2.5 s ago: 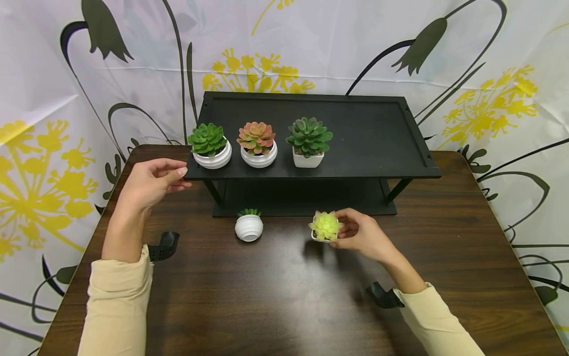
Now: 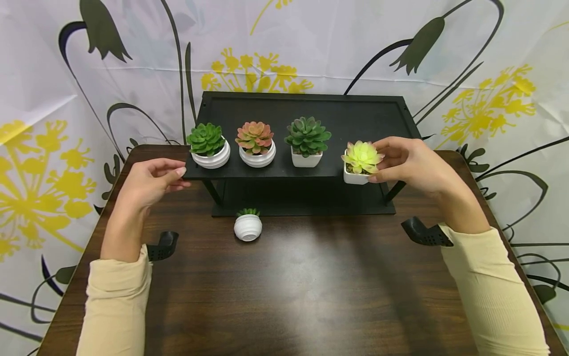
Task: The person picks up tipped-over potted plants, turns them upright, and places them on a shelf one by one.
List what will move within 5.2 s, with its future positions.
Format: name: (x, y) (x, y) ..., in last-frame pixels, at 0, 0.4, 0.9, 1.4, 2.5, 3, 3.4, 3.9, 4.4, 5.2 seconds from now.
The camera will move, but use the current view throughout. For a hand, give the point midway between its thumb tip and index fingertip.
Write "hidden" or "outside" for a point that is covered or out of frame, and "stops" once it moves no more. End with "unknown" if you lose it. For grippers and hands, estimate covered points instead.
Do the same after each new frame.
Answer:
yellow-green succulent in square white pot: (360, 163) (355, 155) (351, 148) stops
right hand: (356, 166) (351, 157) (346, 150) (345, 147) (355, 154) (357, 166) (347, 179) (324, 198) (301, 213) (266, 231)

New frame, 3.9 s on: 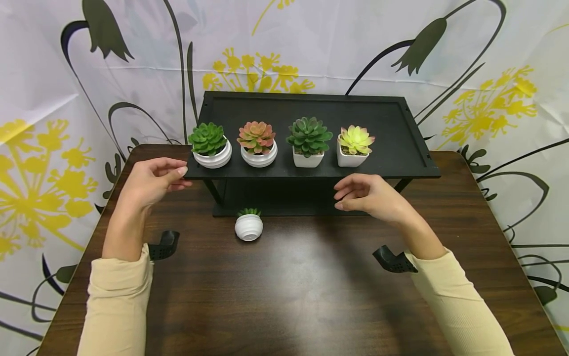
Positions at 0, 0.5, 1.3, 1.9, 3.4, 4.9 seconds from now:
green succulent in round white pot: (249, 225) (249, 225) (249, 225) (249, 225) (249, 232) (254, 247)
right hand: (325, 198) (302, 213) (266, 231) (253, 230) (245, 231) (249, 246)

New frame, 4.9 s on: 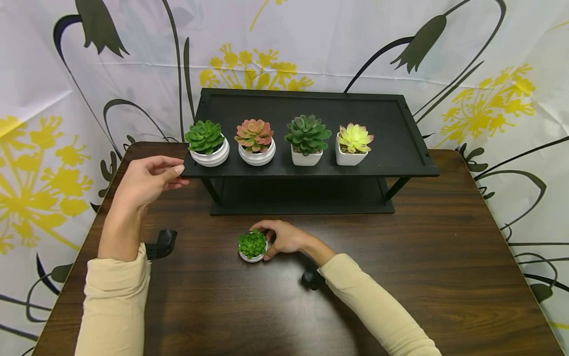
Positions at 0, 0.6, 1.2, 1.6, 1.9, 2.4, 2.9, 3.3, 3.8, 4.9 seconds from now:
green succulent in round white pot: (252, 246) (252, 246) (254, 245) (257, 245) (262, 244) (273, 239) (292, 228) (312, 219) (347, 197) (398, 151)
right hand: (247, 245) (245, 246) (247, 245) (250, 245) (254, 244) (266, 238) (285, 229) (304, 220) (339, 200) (384, 158)

